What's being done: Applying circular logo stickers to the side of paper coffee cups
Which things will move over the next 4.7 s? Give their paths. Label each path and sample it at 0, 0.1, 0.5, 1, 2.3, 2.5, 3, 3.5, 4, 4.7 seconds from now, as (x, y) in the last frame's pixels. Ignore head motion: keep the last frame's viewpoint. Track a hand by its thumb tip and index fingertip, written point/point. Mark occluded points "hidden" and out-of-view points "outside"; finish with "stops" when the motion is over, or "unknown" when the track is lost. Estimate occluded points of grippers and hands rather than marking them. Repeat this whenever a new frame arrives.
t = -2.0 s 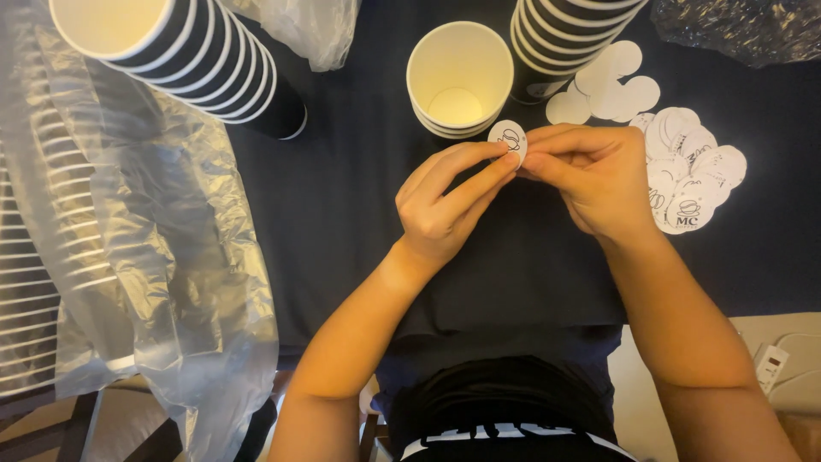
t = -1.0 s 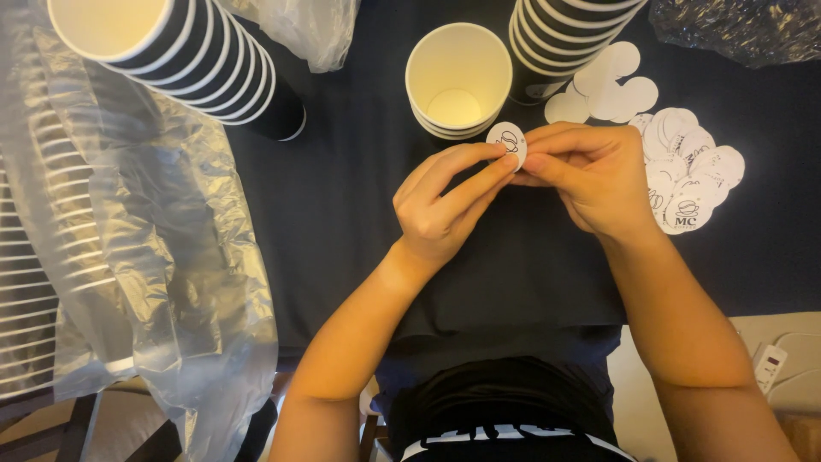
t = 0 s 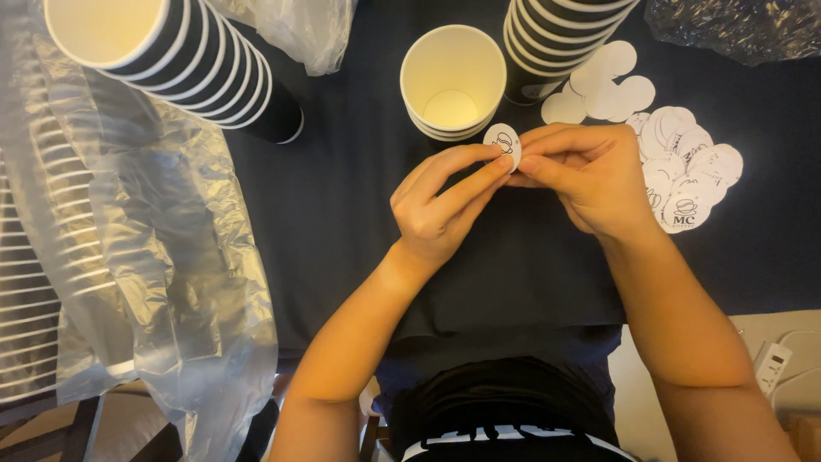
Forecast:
left hand: (510, 168)/(508, 157) (508, 168)/(507, 157) (508, 168)/(508, 157) (509, 169)/(509, 157) (508, 162)/(508, 152) (507, 162)/(507, 152) (503, 160)/(503, 148) (502, 161)/(505, 153) (506, 165)/(505, 155) (494, 161)/(493, 164)
right hand: (518, 162)/(517, 156) (519, 161)/(516, 155) (520, 161)/(516, 156) (519, 162)/(517, 157) (514, 157)/(518, 148) (513, 153)/(517, 149) (513, 158)/(516, 145) (512, 155)/(517, 148) (507, 160)/(514, 159) (643, 93)/(639, 90)

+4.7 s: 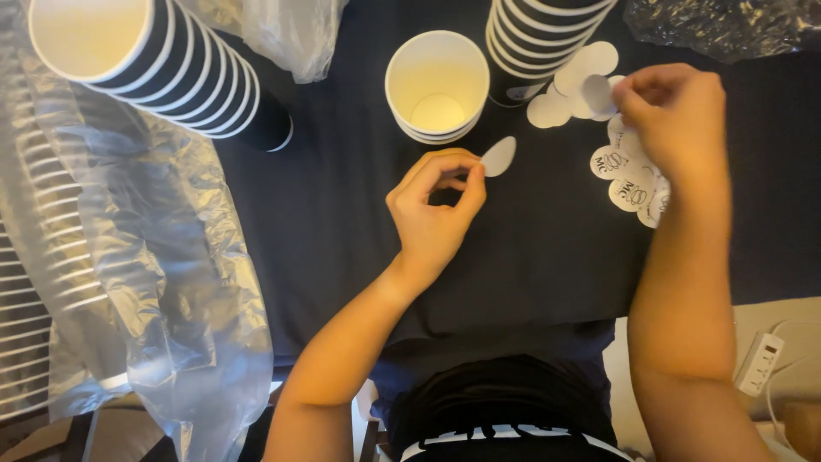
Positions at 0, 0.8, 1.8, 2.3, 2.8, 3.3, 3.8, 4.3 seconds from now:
short stack of black paper cups: (436, 87) (436, 87) (424, 99) (453, 107) (456, 118) (449, 117) stops
single black paper cup: hidden hidden (435, 135) (459, 144) (458, 156) stops
round MC logo sticker: (498, 157) (481, 158) (486, 152) (481, 151) (469, 162) (466, 159) stops
left hand: (479, 164)/(478, 167) (480, 178)/(386, 132) (419, 115)/(439, 102) (444, 132)/(451, 112) (454, 149)/(452, 117) (446, 148)/(446, 116) stops
right hand: (623, 94)/(619, 90) (501, 155)/(509, 153) (500, 153)/(495, 152) (495, 152)/(496, 158) (483, 157)/(490, 161) (481, 159)/(483, 163) stops

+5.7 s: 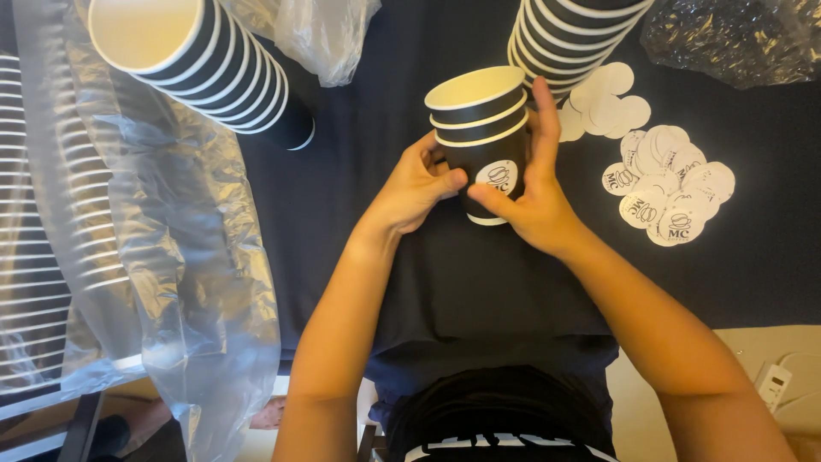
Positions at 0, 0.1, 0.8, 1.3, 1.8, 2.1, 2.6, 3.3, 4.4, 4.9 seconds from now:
short stack of black paper cups: (481, 131) (482, 132) (520, 174) (656, 173) (710, 102) (697, 96) (722, 86) (697, 88) (470, 143) (465, 127)
single black paper cup: (486, 175) (485, 175) (495, 222) (501, 259) hidden hidden hidden hidden hidden hidden
tall stack of black paper cups: (566, 40) (566, 40) (566, 40) (566, 40) (566, 40) (566, 40) (571, 8) (506, 49) (482, 42) (482, 42)
round MC logo sticker: (496, 177) (493, 179) (503, 235) (488, 290) hidden hidden hidden hidden hidden hidden
left hand: (464, 176)/(474, 132) (460, 175)/(475, 134) (492, 245)/(498, 131) (479, 311)/(512, 222) (524, 55)/outside (625, 34)/outside (591, 69)/outside (439, 115)/(448, 18) (451, 130)/(463, 116) (477, 139)/(458, 103)
right hand: (474, 184)/(542, 83) (480, 191)/(543, 84) (518, 192)/(555, 92) (756, 203)/(733, 103) (805, 130)/(748, 40) (786, 121)/(730, 47) outside/(748, 38) (775, 109)/(810, 37) (622, 175)/(643, 143) (607, 184)/(622, 158)

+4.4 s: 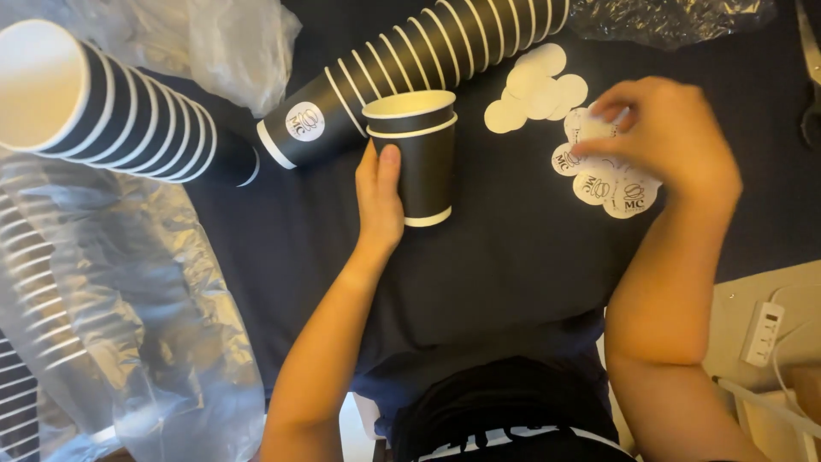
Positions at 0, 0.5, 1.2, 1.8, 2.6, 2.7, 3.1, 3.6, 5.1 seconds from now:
short stack of black paper cups: (417, 154) (409, 139) (424, 133) (405, 126) stops
round MC logo sticker: (568, 159) (565, 158) (523, 135) (444, 191) (445, 167) (439, 163) stops
left hand: (394, 145)/(407, 127) (422, 150)/(399, 114) (449, 179)/(400, 106) (465, 193)/(456, 180) (457, 187)/(455, 178) (457, 186)/(449, 171) (447, 182)/(450, 167) (447, 185)/(451, 167) (453, 187)/(456, 171)
right hand: (576, 158)/(591, 123) (564, 169)/(574, 141) (527, 135)/(539, 104) (469, 194)/(477, 136) (472, 162)/(468, 150) (466, 170)/(466, 154) (465, 173)/(466, 160) (464, 175)/(462, 166) (465, 174)/(469, 170)

